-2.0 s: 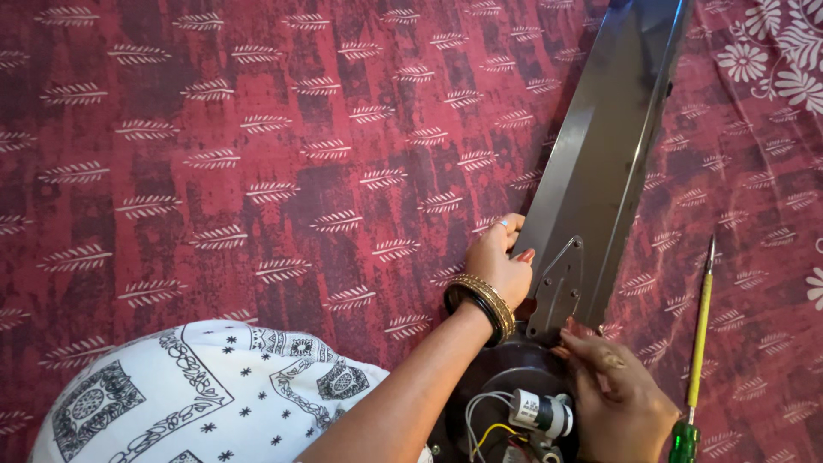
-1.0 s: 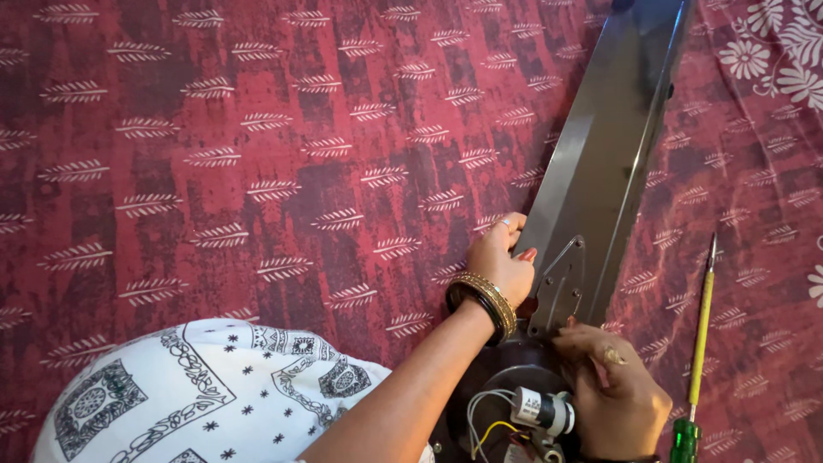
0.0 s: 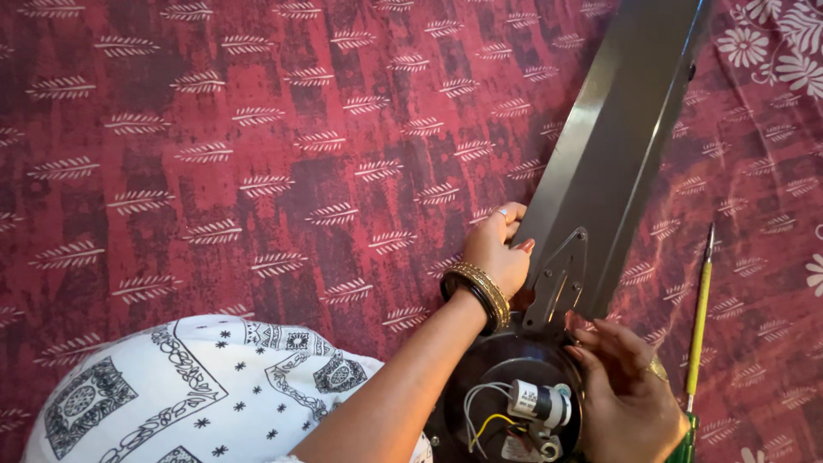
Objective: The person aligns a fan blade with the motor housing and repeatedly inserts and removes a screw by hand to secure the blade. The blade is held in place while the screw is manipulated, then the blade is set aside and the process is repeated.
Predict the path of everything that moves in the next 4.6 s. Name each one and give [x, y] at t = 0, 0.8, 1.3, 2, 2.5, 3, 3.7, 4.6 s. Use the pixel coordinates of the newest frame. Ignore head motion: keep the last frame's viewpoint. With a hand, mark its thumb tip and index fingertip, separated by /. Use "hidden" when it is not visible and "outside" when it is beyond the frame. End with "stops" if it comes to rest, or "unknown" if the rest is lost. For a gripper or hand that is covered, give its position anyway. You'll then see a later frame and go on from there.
dark brown fan blade: [619, 139] [597, 130] [599, 129] [599, 132] [598, 134] [611, 140] [624, 142] [602, 148]
left hand: [531, 243]/[535, 219] [521, 227]/[527, 206] [524, 227]/[527, 203] [523, 228]/[528, 204] [522, 230]/[526, 205] [529, 238]/[535, 215] [529, 248]/[539, 220] [527, 248]/[532, 219]
right hand: [587, 350]/[602, 327] [579, 373]/[566, 338] [577, 371]/[570, 336] [581, 376]/[564, 336] [579, 369]/[570, 336] [607, 354]/[625, 330] [584, 343]/[599, 315] [580, 336]/[599, 320]

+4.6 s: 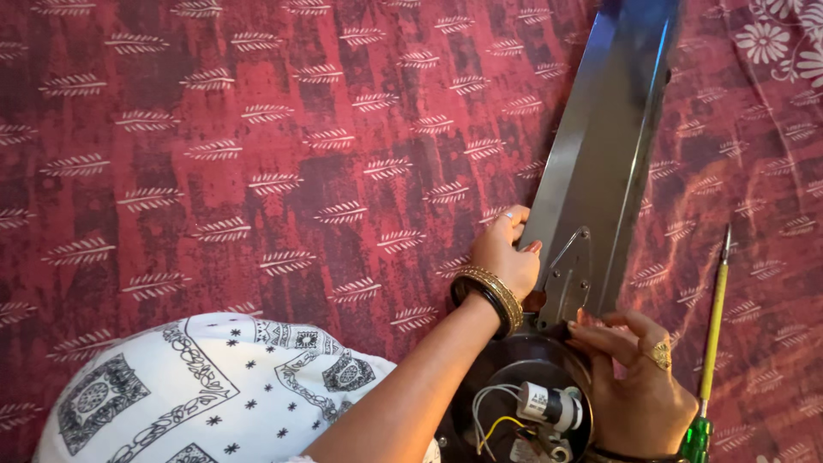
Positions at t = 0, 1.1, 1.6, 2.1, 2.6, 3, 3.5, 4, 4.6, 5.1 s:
dark brown fan blade: [606, 145] [644, 126] [635, 125] [605, 141] [604, 144] [605, 144] [600, 143] [604, 143] [608, 141] [585, 137]
small metal screw: [570, 329] hidden [565, 328] [571, 329] [572, 333] [566, 331] [559, 327] [583, 326] [590, 329] [579, 326]
left hand: [530, 246]/[535, 217] [540, 247]/[543, 210] [537, 247]/[540, 205] [535, 243]/[533, 207] [532, 244]/[532, 210] [528, 242]/[529, 212] [530, 244]/[528, 212] [549, 238]/[547, 203] [565, 232]/[554, 204] [558, 225]/[550, 205]
right hand: [584, 334]/[603, 318] [570, 337]/[573, 325] [571, 333]/[582, 318] [568, 335]/[587, 316] [570, 340]/[588, 317] [572, 344]/[582, 317] [571, 328]/[577, 314] [592, 330]/[603, 314] [601, 339]/[608, 316] [575, 339]/[593, 324]

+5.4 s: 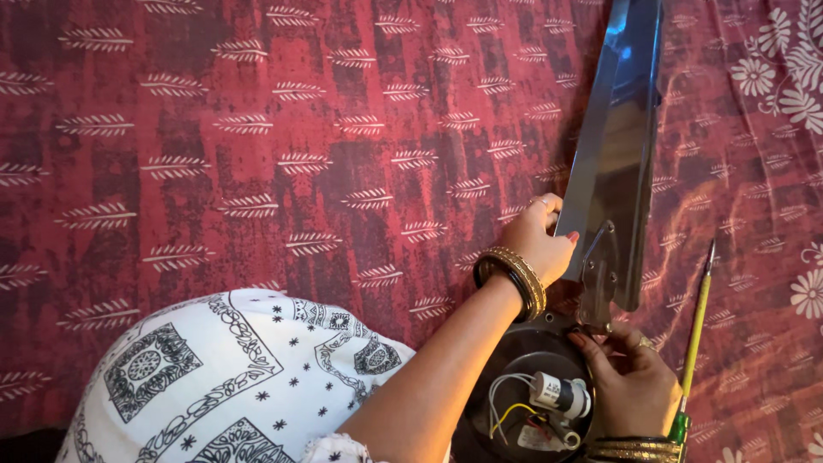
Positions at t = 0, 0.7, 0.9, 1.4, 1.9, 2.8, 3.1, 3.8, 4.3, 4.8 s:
small metal screw: [581, 328] [600, 334] [596, 333] [592, 334] [586, 329] [587, 332] [586, 332] [587, 333] [587, 334] [579, 334]
left hand: [578, 233]/[570, 214] [572, 242]/[567, 220] [570, 242]/[564, 218] [565, 243]/[557, 221] [563, 245]/[558, 222] [562, 249]/[554, 221] [554, 249]/[552, 220] stops
right hand: [578, 335]/[591, 327] [597, 352]/[606, 333] [597, 350]/[605, 331] [599, 349]/[605, 327] [595, 334]/[602, 321] [604, 345]/[601, 327] [594, 336]/[599, 324] [599, 344]/[599, 321] [585, 340]/[605, 334] [607, 342]/[597, 327]

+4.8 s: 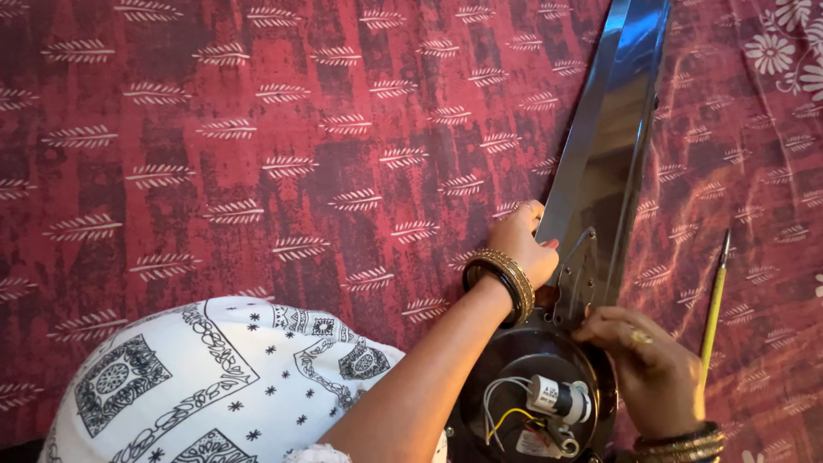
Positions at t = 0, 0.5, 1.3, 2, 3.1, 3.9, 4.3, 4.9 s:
dark brown fan blade: [613, 154] [613, 152] [610, 151] [601, 150] [610, 155] [612, 151] [611, 154] [632, 155]
left hand: [549, 244]/[545, 216] [548, 244]/[545, 215] [549, 245]/[544, 214] [554, 235]/[562, 213] [559, 241]/[552, 215] [553, 243]/[546, 213] [547, 245]/[548, 213] [553, 244]/[551, 209]
right hand: [605, 337]/[594, 321] [598, 338]/[597, 323] [593, 338]/[594, 320] [593, 328]/[597, 316] [593, 333]/[598, 317] [584, 332]/[590, 315] [589, 332]/[597, 319] [572, 336]/[583, 318]

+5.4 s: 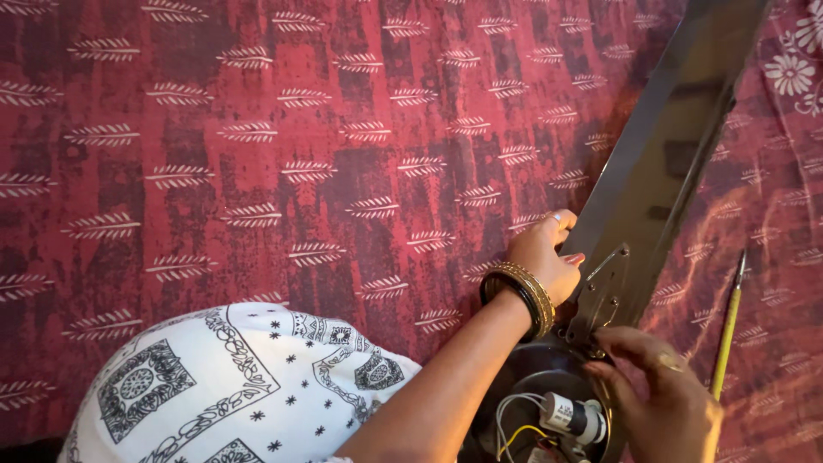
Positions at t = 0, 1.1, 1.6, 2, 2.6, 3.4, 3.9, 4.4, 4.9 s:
dark brown fan blade: [667, 165] [657, 170] [667, 167] [668, 166] [666, 165] [634, 167] [634, 168] [676, 162] [637, 169]
small metal screw: [595, 352] [600, 351] [593, 348] [602, 351] [595, 347] [611, 343] [605, 342] stops
right hand: [596, 364]/[610, 338] [602, 358]/[613, 334] [599, 354]/[614, 338] [608, 352]/[618, 331] [612, 362]/[612, 343] [624, 347]/[627, 332] [626, 358]/[621, 331] [612, 356]/[613, 342] [612, 355]/[616, 333]

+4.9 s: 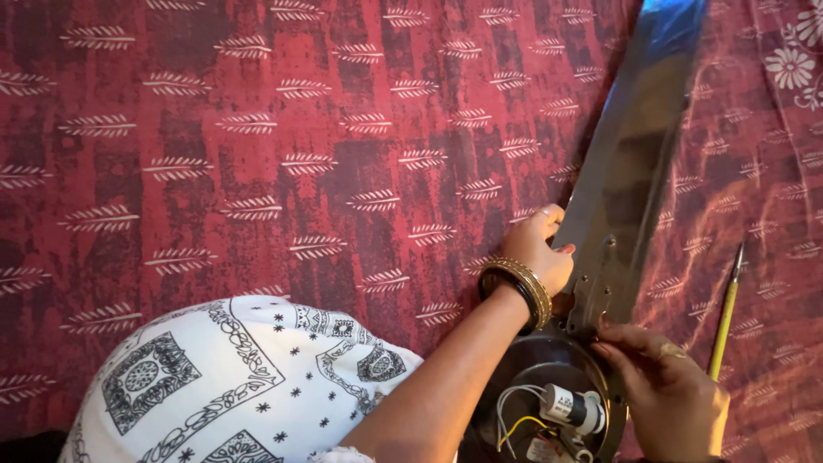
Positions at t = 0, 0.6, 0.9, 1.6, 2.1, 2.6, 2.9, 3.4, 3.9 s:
dark brown fan blade: [633, 162] [677, 158] [675, 159] [672, 155] [675, 157] [673, 158] [664, 159] [674, 160] [666, 163]
right hand: [608, 348]/[612, 326] [591, 348]/[589, 334] [594, 339]/[607, 326] [599, 346]/[604, 324] [585, 347]/[599, 327] [597, 344]/[597, 329] [593, 345]/[610, 328] [593, 349]/[610, 328] [608, 356]/[613, 329]

